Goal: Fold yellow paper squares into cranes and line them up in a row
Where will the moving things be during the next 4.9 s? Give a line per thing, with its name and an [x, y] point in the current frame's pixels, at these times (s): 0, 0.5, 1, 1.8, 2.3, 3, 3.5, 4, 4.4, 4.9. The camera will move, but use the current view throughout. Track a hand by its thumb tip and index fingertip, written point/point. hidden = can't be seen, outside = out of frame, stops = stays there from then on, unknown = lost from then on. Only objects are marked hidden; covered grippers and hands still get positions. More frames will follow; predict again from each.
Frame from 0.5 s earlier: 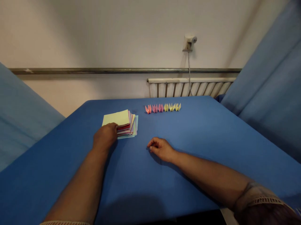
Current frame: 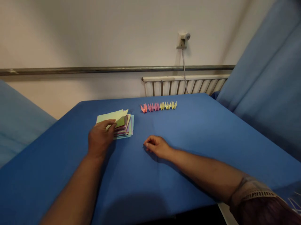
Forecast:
yellow paper square: [113, 119] [155, 127] [152, 125] [156, 135] [158, 137] [156, 136] [156, 136] [156, 134] [158, 136] [157, 133]
left hand: [115, 124]/[116, 122] [143, 138]/[148, 136] [141, 128]/[141, 126] [147, 134]/[144, 134] [149, 143]/[154, 139] [149, 140]/[144, 141] [151, 141]/[148, 132] [151, 137]/[150, 139] [152, 138]/[151, 140] [150, 136]/[148, 138]
right hand: [144, 145]/[145, 146] [158, 127]/[157, 124] [158, 127]/[158, 123] [165, 132]/[167, 131] [165, 133]/[165, 132] [167, 138]/[170, 135] [164, 138]/[167, 134] [163, 140]/[161, 137] [162, 136]/[165, 139] [165, 132]/[162, 128]

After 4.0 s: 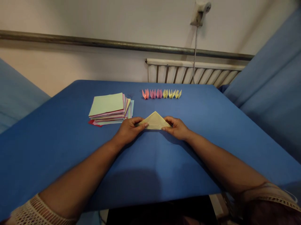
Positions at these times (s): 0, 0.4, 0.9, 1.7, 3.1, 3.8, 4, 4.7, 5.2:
yellow paper square: [155, 122] [157, 124] [156, 121] [152, 122] [152, 119] [148, 121] [152, 119] [151, 122] [153, 120]
left hand: [149, 125]/[148, 126] [150, 125]/[149, 128] [148, 124]/[146, 126] [161, 150]/[152, 130] [161, 146]/[158, 124] [169, 126]/[165, 116] [163, 129]/[156, 117] [155, 146]/[144, 128] [161, 143]/[155, 124]
right hand: [161, 129]/[160, 125] [162, 124]/[164, 127] [165, 121]/[162, 117] [154, 141]/[151, 129] [143, 128]/[148, 118] [153, 133]/[152, 119] [154, 132]/[156, 118] [151, 132]/[156, 118] [151, 137]/[152, 123]

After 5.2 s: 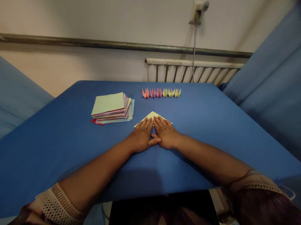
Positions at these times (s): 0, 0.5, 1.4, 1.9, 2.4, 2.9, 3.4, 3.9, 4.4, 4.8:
yellow paper square: [153, 118] [154, 119] [154, 119] [151, 120] [158, 121] [158, 123] [156, 118] [155, 118] [156, 119] [153, 122]
left hand: [161, 141]/[154, 122] [160, 141]/[156, 123] [160, 134]/[154, 119] [150, 125]/[147, 107] [149, 127]/[152, 130] [148, 128]/[152, 117] [150, 125]/[151, 122] [150, 122]/[145, 120] [150, 123]/[146, 114] [150, 121]/[148, 117]
right hand: [151, 134]/[152, 121] [168, 124]/[172, 115] [156, 123]/[159, 115] [157, 123]/[158, 120] [160, 117]/[157, 116] [171, 121]/[163, 120] [166, 123]/[166, 123] [160, 119]/[166, 116] [162, 123]/[165, 119] [160, 121]/[158, 114]

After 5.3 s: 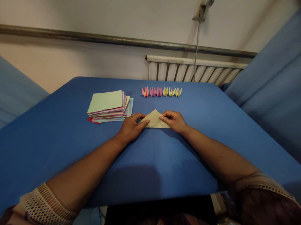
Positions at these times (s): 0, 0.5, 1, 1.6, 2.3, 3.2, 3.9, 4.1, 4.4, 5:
yellow paper square: [156, 120] [156, 119] [151, 119] [153, 120] [159, 119] [157, 118] [144, 122] [148, 118] [155, 119] [159, 118]
left hand: [149, 121]/[148, 119] [148, 121]/[149, 117] [165, 131]/[162, 116] [158, 139]/[150, 122] [166, 138]/[161, 115] [161, 142]/[157, 124] [169, 129]/[163, 113] [166, 125]/[161, 114] [153, 122]/[147, 113] [157, 119]/[153, 115]
right hand: [159, 118]/[161, 121] [164, 117]/[162, 110] [155, 135]/[154, 120] [153, 135]/[154, 121] [153, 135]/[152, 120] [161, 126]/[163, 114] [154, 128]/[154, 115] [156, 126]/[156, 115] [158, 122]/[162, 113] [174, 102]/[167, 104]

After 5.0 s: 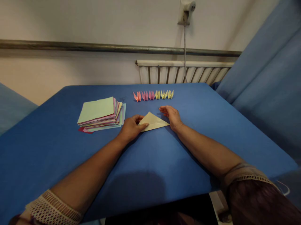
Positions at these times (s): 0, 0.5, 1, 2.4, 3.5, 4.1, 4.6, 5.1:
yellow paper square: [152, 122] [148, 114] [151, 117] [155, 120] [150, 115] stops
left hand: [150, 124]/[147, 120] [144, 115]/[141, 113] [150, 124]/[140, 106] [147, 126]/[149, 117] [144, 116]/[141, 115] [143, 116]/[139, 111] stops
right hand: [166, 106]/[160, 107] [153, 115]/[155, 110] [157, 117]/[162, 104] [163, 119]/[166, 114] [160, 111]/[160, 113] [158, 113]/[159, 113] [158, 114]/[159, 114] [157, 114]/[158, 116]

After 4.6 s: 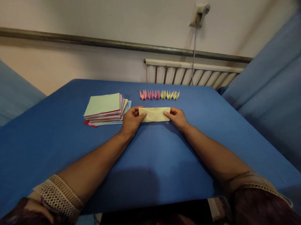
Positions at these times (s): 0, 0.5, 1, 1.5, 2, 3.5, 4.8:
yellow paper square: [155, 114] [155, 116] [154, 121] [154, 120] [156, 119] [149, 120] [154, 120]
left hand: [148, 114]/[144, 108] [148, 114]/[144, 108] [146, 118]/[144, 110] [164, 140]/[158, 124] [160, 132]/[153, 117] [166, 133]/[160, 116] [157, 134]/[157, 122]
right hand: [163, 113]/[164, 113] [162, 114]/[162, 115] [151, 137]/[151, 124] [153, 139]/[150, 125] [153, 138]/[150, 125] [153, 130]/[154, 118] [167, 120]/[167, 120]

